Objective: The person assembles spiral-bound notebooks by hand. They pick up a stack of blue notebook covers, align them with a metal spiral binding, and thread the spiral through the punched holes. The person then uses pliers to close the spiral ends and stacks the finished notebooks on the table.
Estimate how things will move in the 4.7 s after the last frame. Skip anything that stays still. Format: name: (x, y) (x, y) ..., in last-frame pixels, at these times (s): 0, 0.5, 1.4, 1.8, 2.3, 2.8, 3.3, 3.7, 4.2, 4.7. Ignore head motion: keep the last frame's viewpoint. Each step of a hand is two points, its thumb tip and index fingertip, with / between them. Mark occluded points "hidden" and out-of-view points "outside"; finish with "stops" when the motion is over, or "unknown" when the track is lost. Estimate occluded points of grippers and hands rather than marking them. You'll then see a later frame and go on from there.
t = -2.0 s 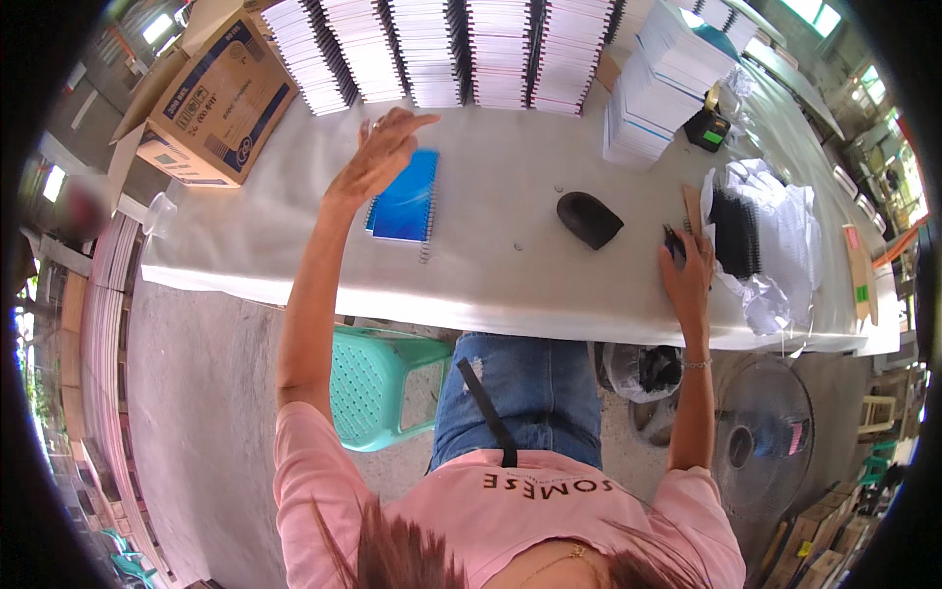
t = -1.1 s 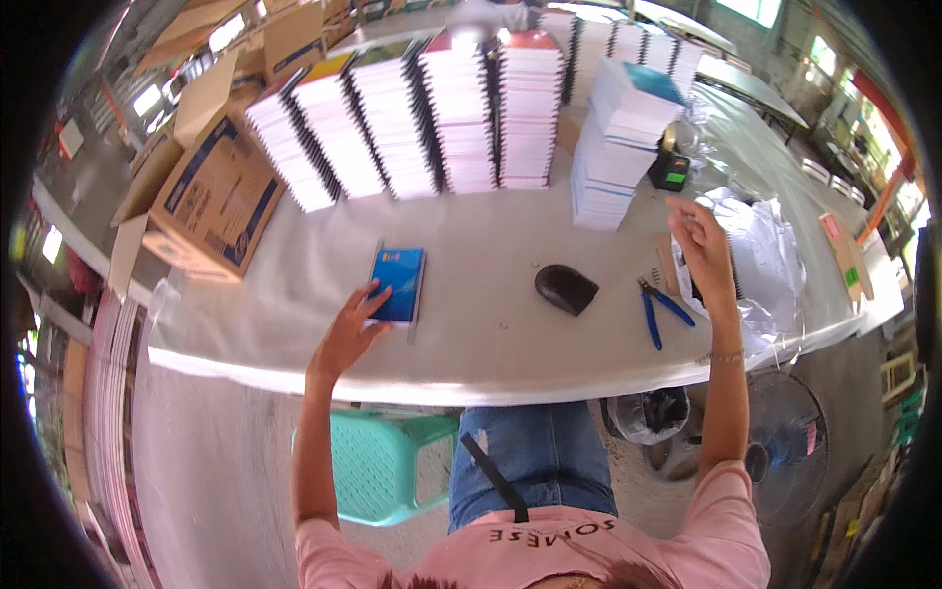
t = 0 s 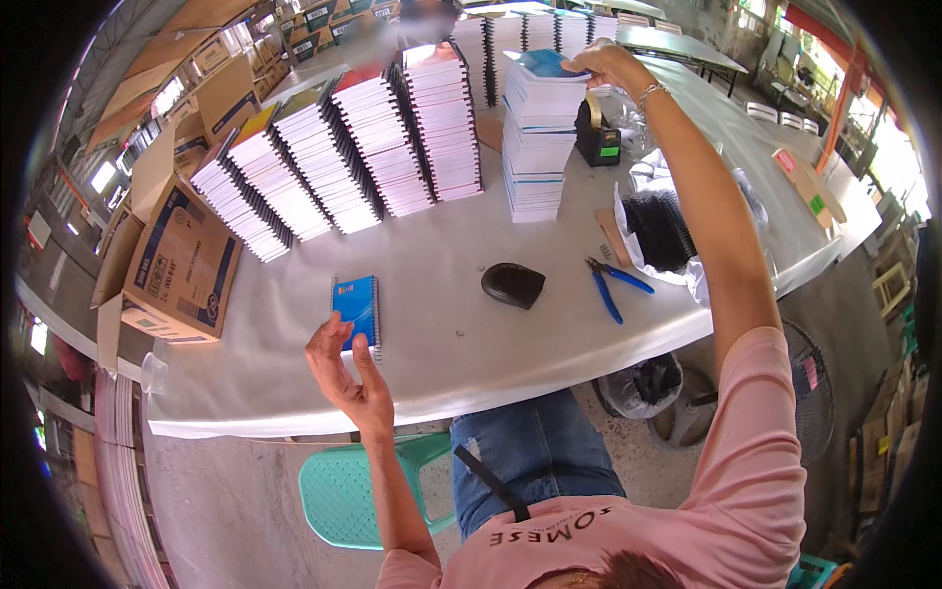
blue notebook: (548, 65) (550, 68) (579, 35) (559, 49) (511, 79) (503, 346) (508, 337) (487, 340) (490, 343) (475, 353)
left hand: (358, 337)/(340, 315) (367, 336)/(368, 320) (405, 336)/(410, 329) (447, 317)/(462, 304) (448, 327)/(457, 306) (502, 388)/(500, 364) (506, 349)/(503, 327) (552, 343)/(511, 328) (537, 341)/(512, 336) (527, 354)/(498, 346)
right hand: (553, 63)/(574, 67) (539, 76)/(561, 81) (574, 50)/(586, 28) (565, 46)/(565, 33) (561, 87)/(556, 71) (553, 357)/(539, 344) (528, 351)/(531, 308) (675, 248)/(679, 227) (686, 264)/(693, 250) (685, 264)/(689, 251)

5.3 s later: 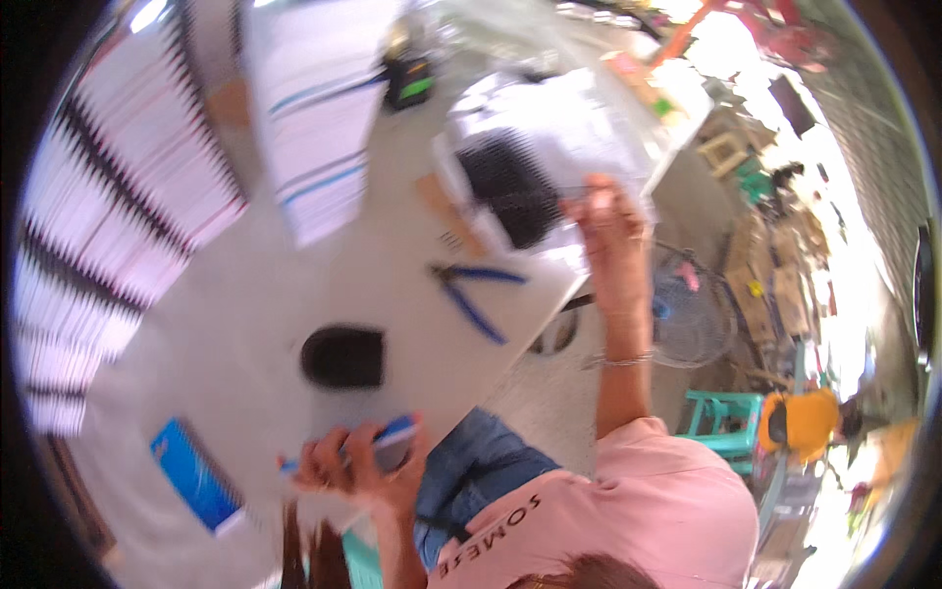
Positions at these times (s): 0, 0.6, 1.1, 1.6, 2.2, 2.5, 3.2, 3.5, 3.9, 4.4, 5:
blue notebook: (350, 446) (362, 445) (365, 444) (352, 440) (335, 459) (333, 457) (341, 450) (346, 449) (338, 450) (347, 449) (337, 450)
black spiral coil: (537, 196) (447, 382) (462, 379) (454, 377) (447, 432) (436, 437) (442, 447) (446, 445) (423, 447) (397, 443) (350, 443)
black rounded rubber pad: (343, 358) (343, 358) (343, 358) (343, 358) (349, 367) (395, 407) (384, 374) (395, 403) (418, 422) (361, 376) (410, 490)
left hand: (404, 422)/(378, 432) (430, 419)/(394, 430) (433, 423)/(391, 429) (403, 418)/(354, 420) (386, 450)/(299, 451) (385, 450)/(287, 450) (392, 446)/(295, 439) (390, 444)/(295, 436) (390, 447)/(276, 427) (391, 448)/(273, 421) (393, 455)/(284, 414)
right hand: (599, 199)/(585, 186) (445, 403)/(431, 384) (449, 408)/(437, 395) (435, 403)/(426, 387) (399, 384)/(347, 373) (446, 413)/(406, 386) (435, 403)/(401, 362) (450, 408)/(437, 385) (453, 438)/(425, 386) (400, 406)/(394, 360) (467, 494)/(412, 464)

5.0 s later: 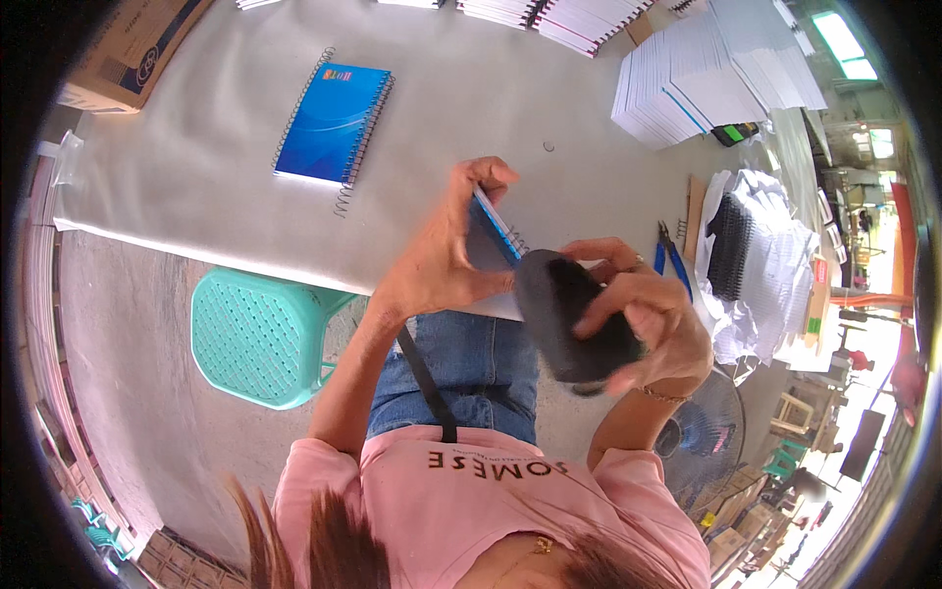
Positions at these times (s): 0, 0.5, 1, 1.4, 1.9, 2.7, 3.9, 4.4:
blue notebook: (502, 240) (510, 249) (536, 253) (551, 247) (552, 239) (537, 231) (329, 118) (334, 118)
black spiral coil: (521, 247) (515, 249) (551, 258) (577, 249) (577, 230) (538, 224) (289, 106) (293, 105)
black rounded rubber pad: (574, 317) (561, 255) (579, 182) stops
blue-handled pliers: (670, 258) (670, 258) (670, 258) (666, 257) (576, 304) (528, 347) (664, 249) (664, 248)
left hand: (531, 293)/(504, 172) (532, 286)/(508, 172) (538, 263)/(512, 177) (526, 240)/(521, 205) (515, 238)/(513, 213) (470, 250)/(491, 219) (278, 139)/(266, 142) (285, 142)/(274, 141)
right hand: (589, 369)/(581, 305) (574, 329)/(569, 269) (568, 224)/(595, 182) (648, 277)/(684, 257) (542, 334)/(606, 277) (553, 335)/(505, 320) (643, 255)/(673, 237) (642, 253)/(671, 236)

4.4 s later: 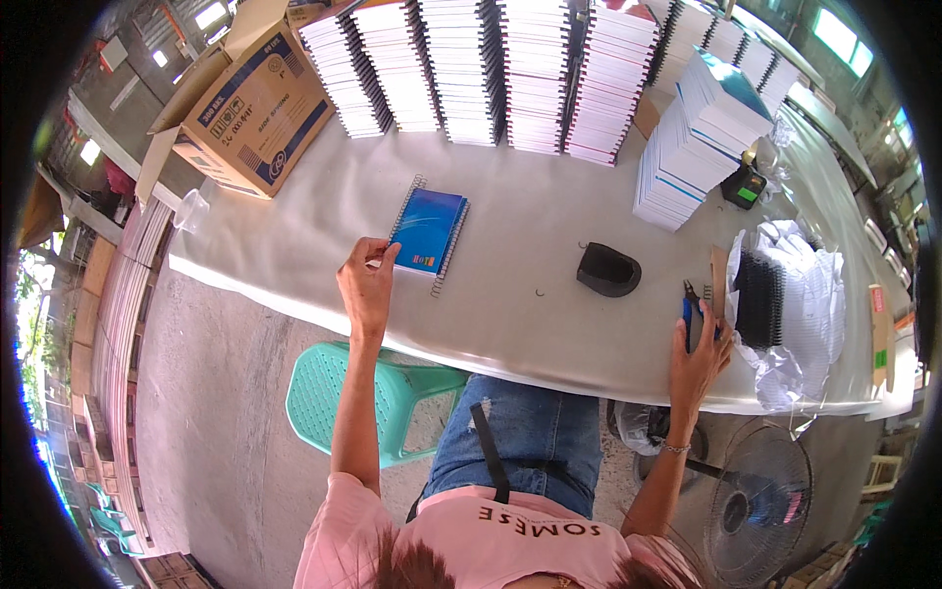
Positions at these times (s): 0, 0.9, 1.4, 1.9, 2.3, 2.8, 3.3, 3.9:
blue notebook: (734, 84) (734, 84) (733, 83) (738, 87) (675, 141) (550, 330) (540, 328) (538, 328)
left hand: (394, 245)/(385, 244) (376, 249)/(373, 245) (353, 268)/(356, 264) (369, 275)/(373, 270) (458, 279)/(458, 250) (534, 331)/(558, 320) (573, 357)/(555, 326) (587, 352)/(561, 327)
right hand: (681, 325)/(704, 304) (767, 186)/(764, 184) (743, 86)/(742, 105) (738, 93)/(750, 112) (696, 185)/(715, 151) (715, 303)/(727, 281) (768, 327)/(774, 327) (770, 332)/(769, 336)

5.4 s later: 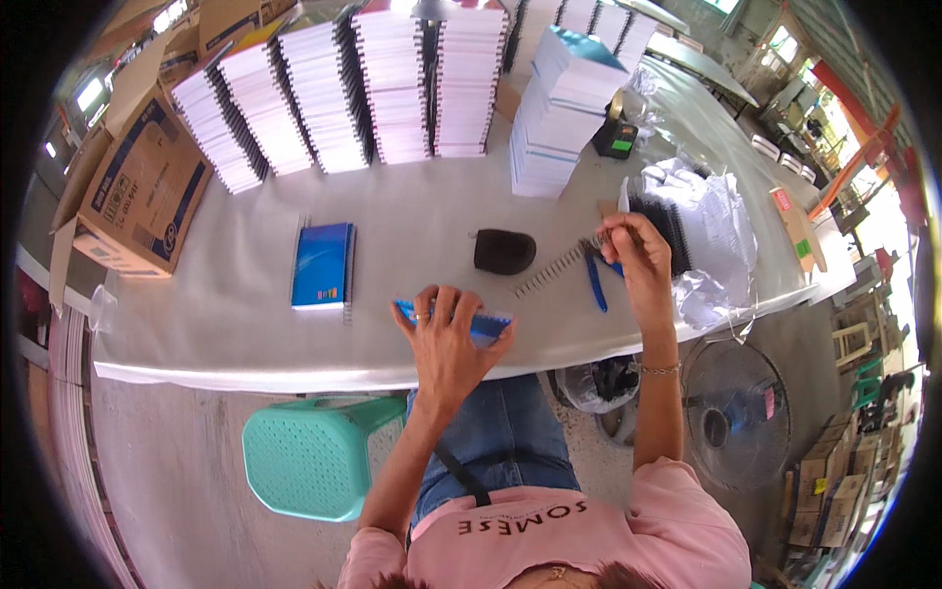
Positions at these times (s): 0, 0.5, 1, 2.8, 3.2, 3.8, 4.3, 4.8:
black spiral coil: (562, 264) (560, 311) (534, 307) (539, 310) (539, 315) (531, 308) (530, 314) (536, 319)
left hand: (502, 323)/(475, 313) (504, 324)/(476, 309) (507, 324)/(476, 307) (509, 328)/(476, 305) (507, 326)/(476, 306) (498, 321)/(471, 296) (480, 321)/(422, 294) (481, 325)/(412, 289)
right hand: (616, 230)/(609, 219) (560, 277)/(562, 231) (532, 318)/(517, 294) (540, 313)/(530, 296) (537, 318)/(528, 306) (525, 314)/(524, 307) (503, 317)/(505, 308) (487, 269)/(506, 232)

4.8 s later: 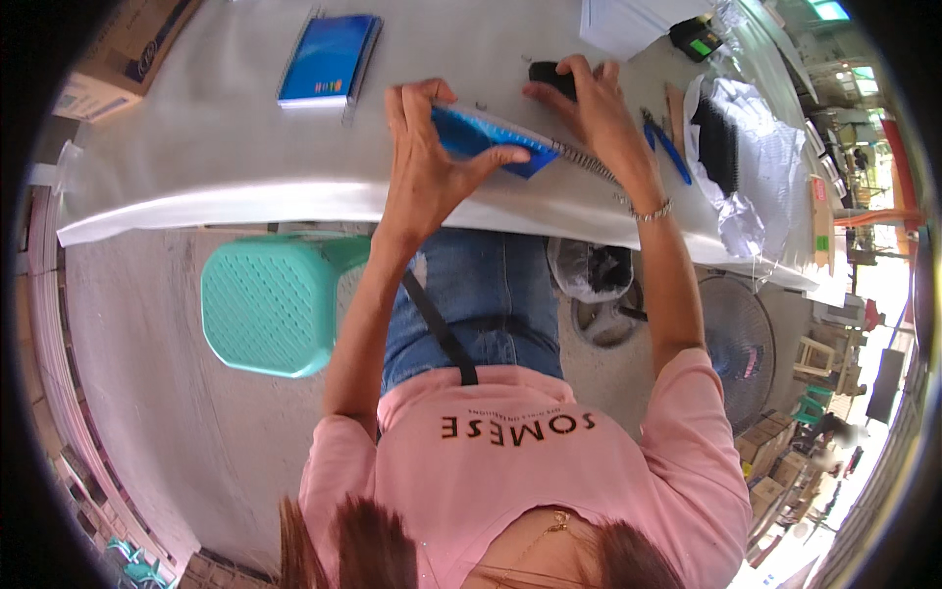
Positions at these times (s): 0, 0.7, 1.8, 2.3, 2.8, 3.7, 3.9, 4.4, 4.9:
black spiral coil: (595, 166) (593, 201) (605, 207) (599, 218) (599, 204) (551, 182) (560, 190) (546, 186) (539, 194)
black rounded rubber pad: (556, 80) (583, 145) (569, 140) (579, 161) (571, 138) (568, 123) (558, 140) (535, 138) (518, 131)
left hand: (520, 156)/(448, 89) (525, 174)/(455, 93) (518, 167)/(467, 93) (530, 189)/(475, 107) (525, 183)/(475, 97) (520, 183)/(452, 68) (518, 183)/(453, 69) (514, 186)/(465, 78) (517, 191)/(465, 85)
right hand: (533, 101)/(565, 72) (602, 177)/(576, 144) (568, 168)/(570, 147) (620, 198)/(599, 175) (571, 179)/(577, 139) (573, 171)/(566, 143) (584, 188)/(562, 156) (563, 186)/(544, 152) (530, 157)/(532, 128)

